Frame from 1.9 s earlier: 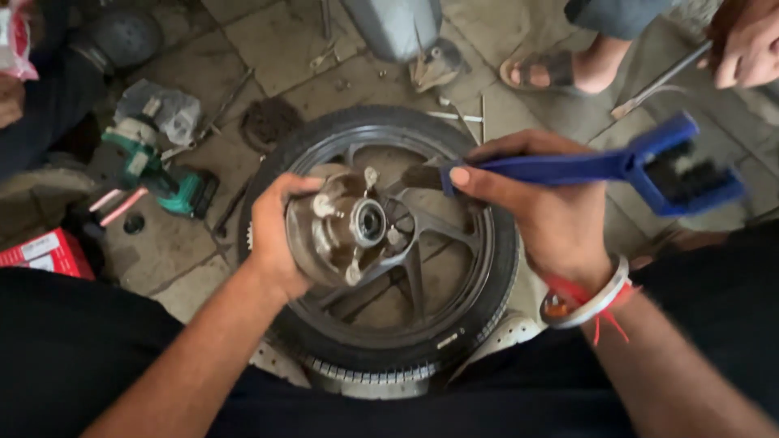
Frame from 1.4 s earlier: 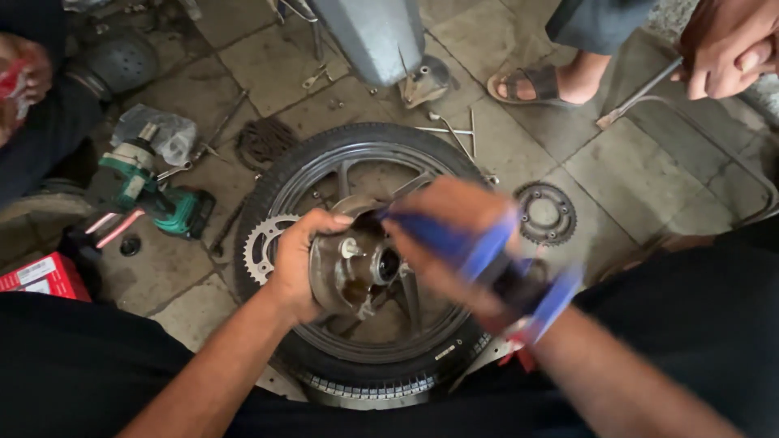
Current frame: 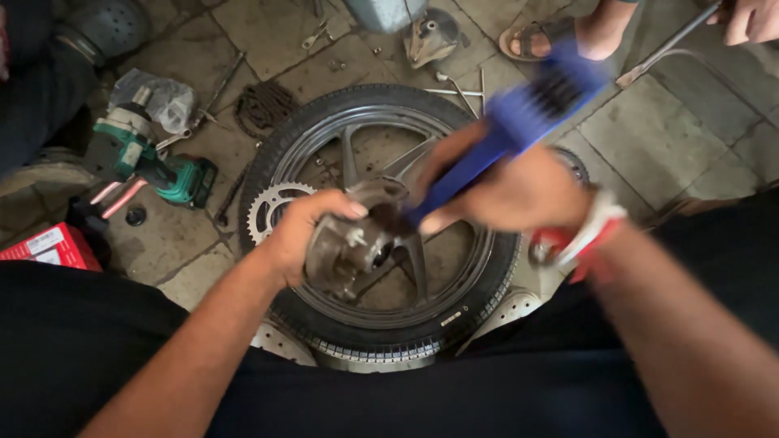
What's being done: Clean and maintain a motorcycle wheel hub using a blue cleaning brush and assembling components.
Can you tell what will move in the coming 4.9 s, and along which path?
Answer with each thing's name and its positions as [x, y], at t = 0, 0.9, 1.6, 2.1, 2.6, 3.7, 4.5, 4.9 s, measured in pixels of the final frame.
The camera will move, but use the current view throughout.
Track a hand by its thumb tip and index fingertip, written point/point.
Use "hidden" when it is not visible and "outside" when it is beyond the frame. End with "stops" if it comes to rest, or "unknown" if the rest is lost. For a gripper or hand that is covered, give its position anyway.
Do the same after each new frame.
blue chain cleaning brush: [497, 146] [453, 254] [451, 244] [516, 187] [704, 127] [499, 221] [491, 223] [488, 200]
metal sprocket carrier hub with four studs: [351, 247] [339, 237] [328, 218] [311, 226] [368, 230] [332, 208] [342, 225] [345, 225]
left hand: [350, 204]/[382, 206] [348, 191]/[373, 197] [353, 188]/[348, 177] [329, 185]/[342, 188] [233, 118]/[285, 109] [301, 160]/[352, 152] [323, 176]/[371, 175] [327, 175]/[371, 173]
right hand: [426, 232]/[415, 207] [413, 246]/[395, 220] [397, 236]/[383, 216] [421, 205]/[428, 184] [567, 145]/[598, 109] [397, 206]/[406, 187] [407, 226]/[416, 215] [414, 236]/[418, 217]

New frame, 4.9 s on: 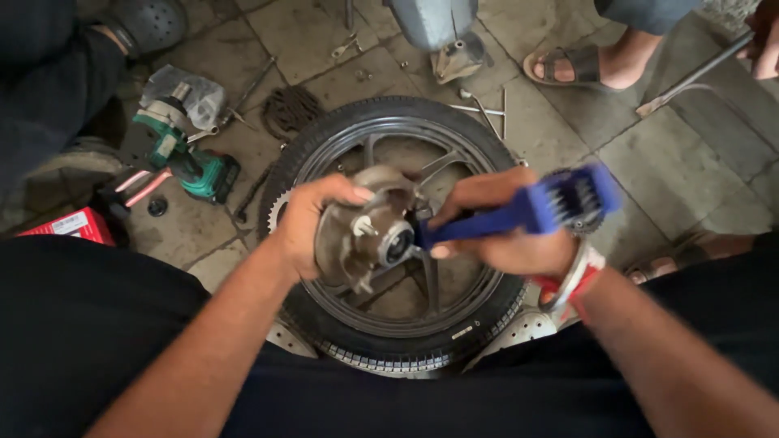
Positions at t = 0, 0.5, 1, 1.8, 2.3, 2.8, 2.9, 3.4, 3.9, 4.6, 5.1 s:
blue chain cleaning brush: [511, 217] [538, 233] [565, 182] [499, 245] [504, 278] [455, 300] [448, 287] [460, 292] [596, 187] [530, 205] [464, 278]
metal sprocket carrier hub with four studs: [368, 234] [369, 213] [344, 188] [358, 207] [361, 224] [359, 226] [362, 228] [357, 221] [356, 207] [363, 211] [355, 234]
left hand: [355, 184]/[396, 184] [349, 171]/[399, 171] [300, 153]/[363, 125] [343, 168]/[372, 167] [370, 187]/[378, 192] [376, 188]/[380, 197] [377, 194]/[379, 202] [375, 184]/[378, 197] [346, 171]/[378, 160] [364, 197]/[397, 158] [365, 188]/[388, 194]
right hand: [437, 248]/[441, 230] [434, 223]/[447, 204] [458, 211]/[468, 189] [413, 265]/[415, 242] [409, 285]/[408, 263] [399, 298]/[384, 280] [410, 310]/[392, 275] [392, 283]/[389, 266] [444, 188]/[471, 160] [413, 210]/[436, 195] [433, 246]/[418, 222]

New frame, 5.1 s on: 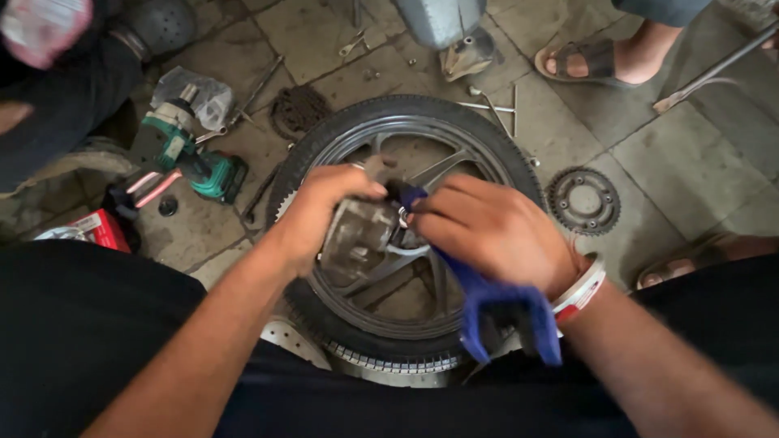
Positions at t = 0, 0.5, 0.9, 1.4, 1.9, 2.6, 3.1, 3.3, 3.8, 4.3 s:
blue chain cleaning brush: [469, 277] [465, 286] [473, 259] [451, 259] [471, 245] [495, 224] [509, 200] [549, 174] [540, 187] [547, 154]
metal sprocket carrier hub with four studs: [359, 231] [353, 246] [355, 255] [348, 245] [355, 231] [353, 219] [360, 205] [367, 212] [370, 211] [360, 214]
left hand: [370, 184]/[393, 190] [377, 197]/[384, 215] [378, 210]/[388, 224] [374, 200]/[384, 215] [373, 187]/[388, 203] [367, 177]/[386, 191] [349, 169]/[380, 173] [353, 177]/[379, 177] [354, 181]/[379, 184] [342, 186]/[369, 167]
right hand: [437, 245]/[422, 220] [435, 259]/[422, 243] [433, 270]/[420, 242] [426, 261]/[418, 236] [424, 243]/[413, 217] [408, 225]/[416, 200] [415, 200]/[429, 193] [425, 188]/[446, 177] [418, 198]/[442, 185] [456, 227]/[468, 214]

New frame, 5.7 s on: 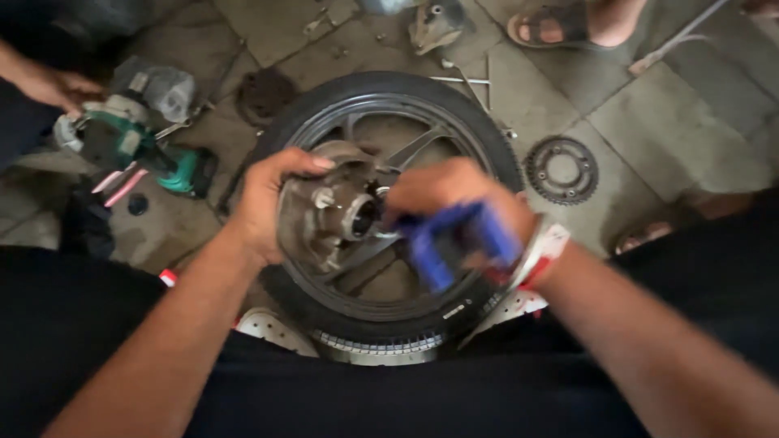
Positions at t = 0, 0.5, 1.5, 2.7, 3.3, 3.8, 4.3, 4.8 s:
blue chain cleaning brush: [436, 234] [491, 162] [489, 141] [656, 107] [654, 103] [622, 124] [465, 220] [451, 283]
metal sprocket carrier hub with four studs: [331, 209] [312, 192] [324, 206] [389, 196] [398, 199] [300, 141] [304, 204] [286, 189]
left hand: [316, 158]/[358, 159] [282, 148]/[341, 137] [288, 152]/[368, 141] [419, 221]/[408, 165] [426, 220]/[403, 153] [233, 110]/[312, 84] [248, 187]/[321, 141] [220, 167]/[302, 125]
right hand: [408, 228]/[394, 208] [390, 186]/[409, 162] [397, 215]/[404, 189] [514, 114]/[547, 91] [510, 121]/[541, 90] [476, 143]/[504, 104] [364, 221]/[369, 190] [364, 227]/[377, 218]

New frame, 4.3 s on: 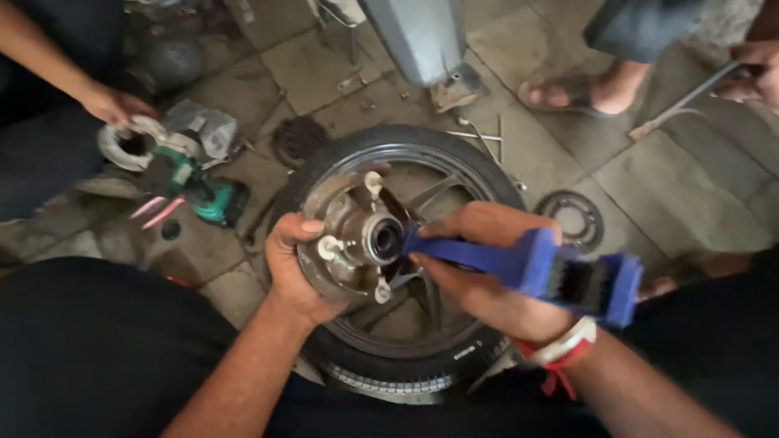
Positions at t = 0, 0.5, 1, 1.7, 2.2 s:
blue chain cleaning brush: [505, 262] [492, 317] [502, 259] [543, 247] [548, 254]
metal sprocket carrier hub with four studs: [355, 238] [340, 224] [336, 216] [360, 232] [390, 259]
left hand: [310, 220]/[373, 184] [288, 202]/[359, 170] [266, 193]/[355, 160] [312, 202]/[378, 184] [363, 223]/[417, 213]
right hand: [414, 257]/[422, 230] [414, 262]/[428, 255] [417, 265]/[437, 252] [441, 275]/[455, 251] [457, 250]/[467, 245]

